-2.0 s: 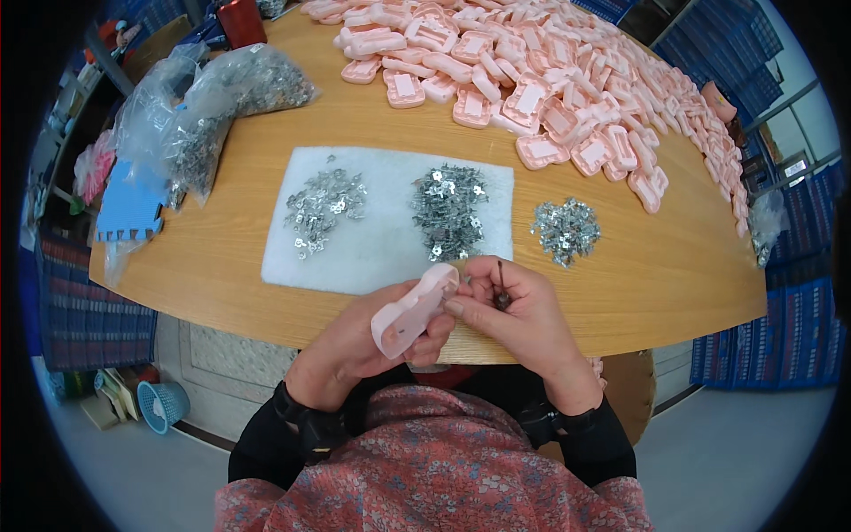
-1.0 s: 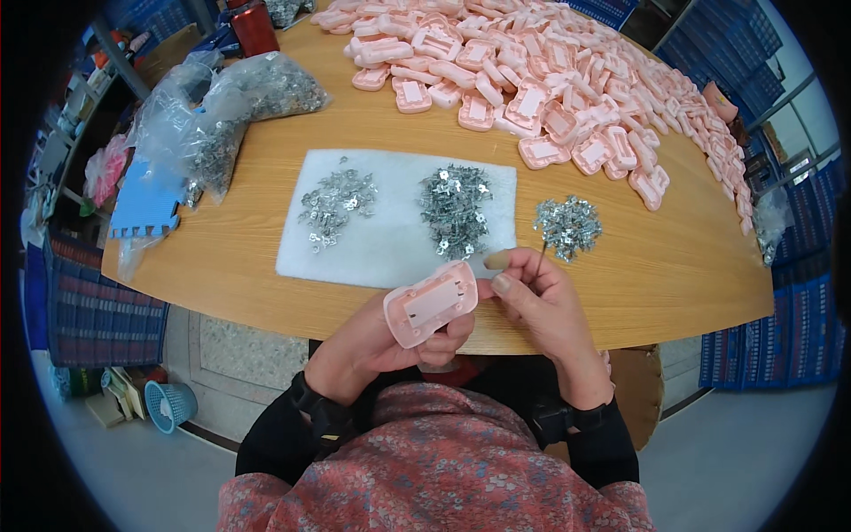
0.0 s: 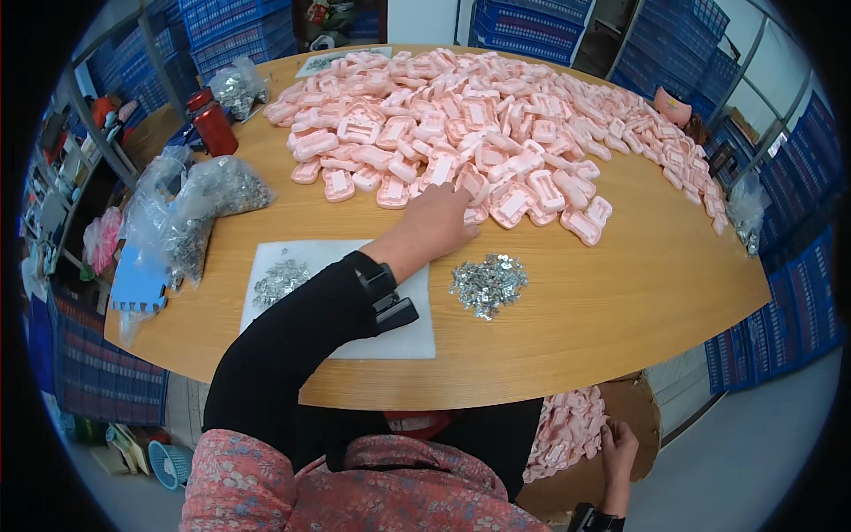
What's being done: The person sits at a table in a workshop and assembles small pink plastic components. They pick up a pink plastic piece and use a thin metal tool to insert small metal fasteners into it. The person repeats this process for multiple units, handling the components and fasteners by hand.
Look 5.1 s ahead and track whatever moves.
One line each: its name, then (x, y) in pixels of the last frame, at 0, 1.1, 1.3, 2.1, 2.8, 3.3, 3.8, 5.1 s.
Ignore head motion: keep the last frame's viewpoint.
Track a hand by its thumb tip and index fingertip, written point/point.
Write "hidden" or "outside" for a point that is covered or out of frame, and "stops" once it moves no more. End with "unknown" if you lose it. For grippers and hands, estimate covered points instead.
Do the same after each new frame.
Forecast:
pink plastic shell: (473, 213) (383, 298) (376, 331) (407, 354) (384, 324) (386, 346) (414, 358) (428, 360)
thin metal tool: hidden (509, 320) (513, 325) (494, 332) (471, 341) (461, 353) (493, 338) (483, 351)
small metal contact plate: hidden hidden hidden (508, 316) (434, 355) (427, 373) (453, 345) (446, 344)
left hand: (471, 226)/(464, 197) (392, 290)/(405, 275) (388, 324)/(409, 304) (391, 305)/(443, 327) (353, 276)/(416, 282) (364, 307)/(408, 297) (401, 347)/(442, 326) (420, 337)/(444, 322)
right hand: (605, 429)/(606, 427) (503, 323)/(505, 312) (505, 325)/(508, 314) (510, 319)/(514, 315) (438, 353)/(438, 349) (429, 372)/(425, 367) (460, 349)/(461, 346) (453, 343)/(457, 337)

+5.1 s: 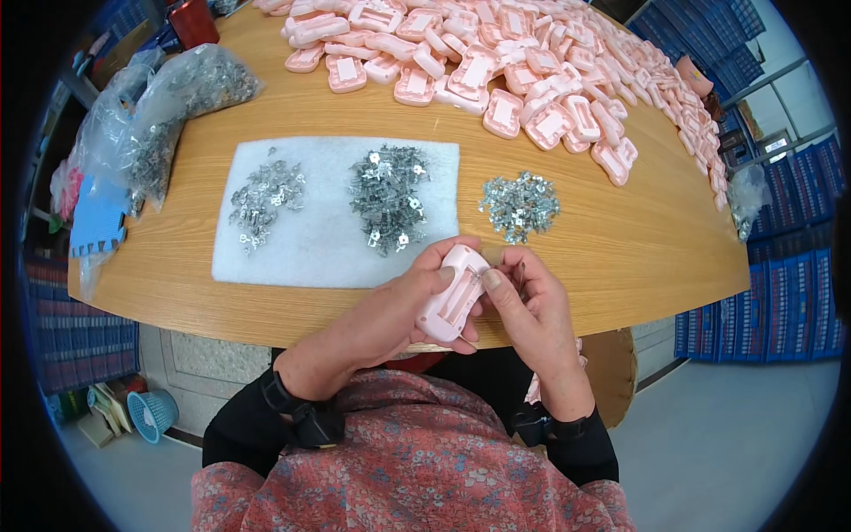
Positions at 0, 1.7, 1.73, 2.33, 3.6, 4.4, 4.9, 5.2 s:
pink plastic shell: (452, 293) (458, 311) (455, 308) (421, 281) (394, 347) (285, 277) (289, 280) (290, 284)
thin metal tool: (521, 287) (550, 275) (551, 277) (500, 303) hidden (443, 205) (446, 217) (466, 227)
small metal fastener tab: hidden hidden hidden hidden hidden hidden (421, 237) (438, 230)
left hand: (450, 265)/(472, 247) (453, 283)/(473, 253) (450, 280)/(472, 256) (432, 256)/(469, 252) (385, 317)/(418, 292) (254, 264)/(287, 215) (260, 262)/(293, 217) (268, 258)/(301, 226)
right hand: (488, 274)/(489, 266) (501, 281)/(496, 276) (499, 282)/(495, 277) (462, 294)/(467, 274) (414, 362)/(395, 335) (428, 228)/(429, 216) (431, 242)/(438, 232) (446, 239)/(455, 233)

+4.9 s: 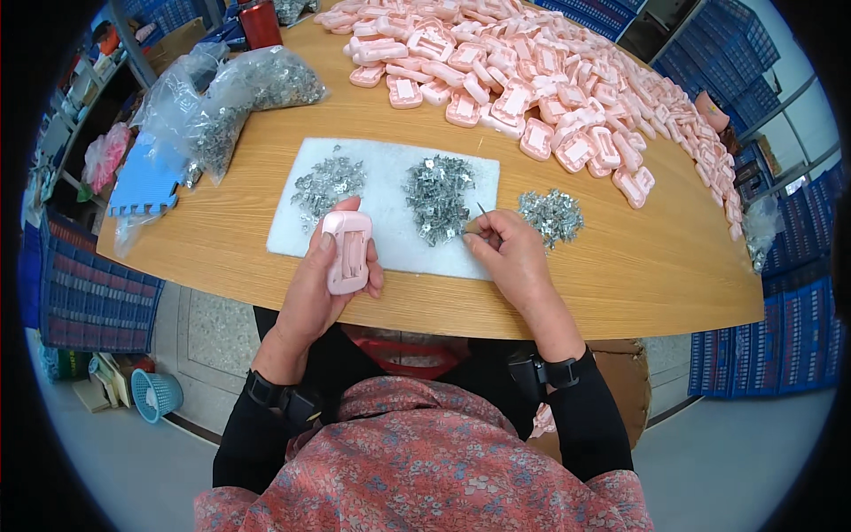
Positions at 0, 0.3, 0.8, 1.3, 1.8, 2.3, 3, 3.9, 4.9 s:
pink plastic shell: (347, 251) (347, 257) (355, 285) (149, 190) (133, 110) (143, 111) (171, 115) (197, 170) (151, 136)
thin metal tool: (487, 219) (504, 229) (510, 267) (306, 152) (151, 80) (192, 51) (194, 31) (254, 46) (221, 90)
small metal fastener tab: (464, 235) (479, 231) (401, 192) (275, 136) (144, 90) (163, 87) hidden hidden hidden
left hand: (326, 228)/(356, 201) (332, 229)/(362, 210) (359, 263)/(397, 262) (154, 171)/(188, 156) (139, 81)/(180, 77) (146, 90)/(184, 76) (190, 70)/(224, 62) (196, 109)/(241, 122) (172, 113)/(183, 103)
right hand: (472, 240)/(478, 232) (485, 239)/(493, 235) (502, 274)/(508, 268) (282, 170)/(292, 163) (146, 90)/(156, 70) (162, 81)/(166, 89) (178, 46)/(190, 37) (199, 89)/(210, 107) (173, 119)/(208, 99)

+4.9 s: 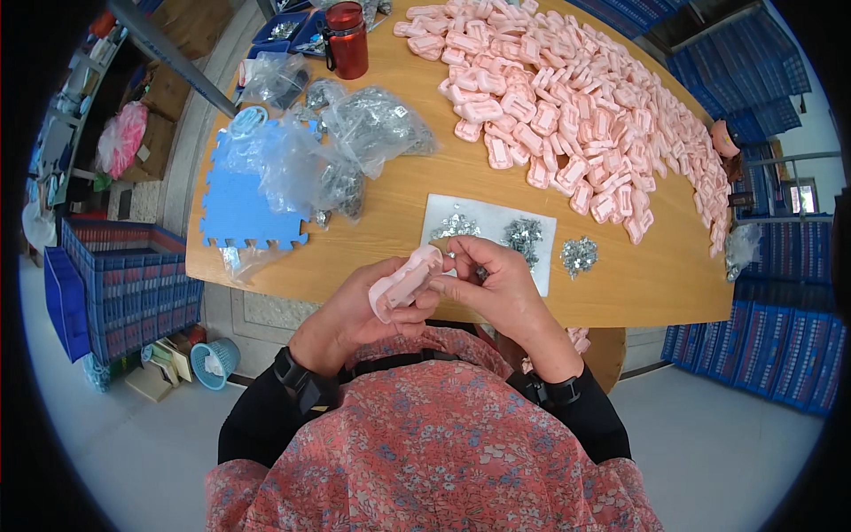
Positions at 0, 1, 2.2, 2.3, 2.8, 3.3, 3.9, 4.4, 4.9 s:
pink plastic shell: (406, 282) (398, 279) (429, 252) (430, 236) (446, 231) (453, 221) (451, 245) (456, 260) (454, 266)
thin metal tool: (469, 267) hidden (468, 219) (474, 210) (481, 203) (494, 208) (508, 214) (480, 238) (470, 240)
left hand: (406, 257)/(438, 269) (391, 260)/(403, 243) (429, 210)/(454, 218) (437, 198)/(459, 202) (449, 192)/(471, 200) (459, 178)/(474, 184) (448, 200)/(473, 202) (453, 213)/(473, 211) (457, 212)/(475, 218)
right hand: (437, 282)/(442, 254) (473, 253)/(475, 249) (452, 234)/(457, 227) (455, 220)/(459, 216) (473, 218)/(476, 211) (481, 209)/(488, 208) (479, 222)/(474, 223) (478, 243)/(485, 232) (479, 248)/(484, 238)

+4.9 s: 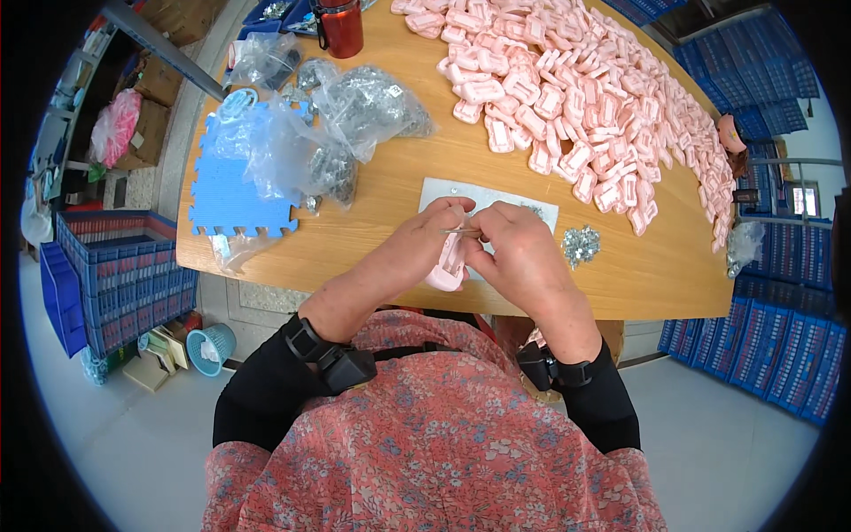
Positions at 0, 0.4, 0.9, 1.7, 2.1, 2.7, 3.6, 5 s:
pink plastic shell: (449, 258) (448, 249) (486, 228) (456, 224) (435, 218) (450, 231) (453, 239) (456, 255)
thin metal tool: (467, 231) (484, 223) (501, 196) (550, 205) (534, 219) (510, 238) (509, 231) (514, 212)
left hand: (454, 201)/(473, 206) (448, 200)/(469, 204) (489, 222)/(501, 193) (475, 213)/(480, 199) (452, 207)/(453, 194) (473, 224)/(472, 208) (445, 196)/(480, 219) (452, 241)/(465, 215)
right hand: (476, 240)/(483, 229) (475, 238)/(483, 226) (489, 215)/(474, 215) (522, 206)/(507, 198) (503, 220)/(497, 214) (489, 234)/(483, 226) (484, 225)/(489, 226) (476, 233)/(473, 233)

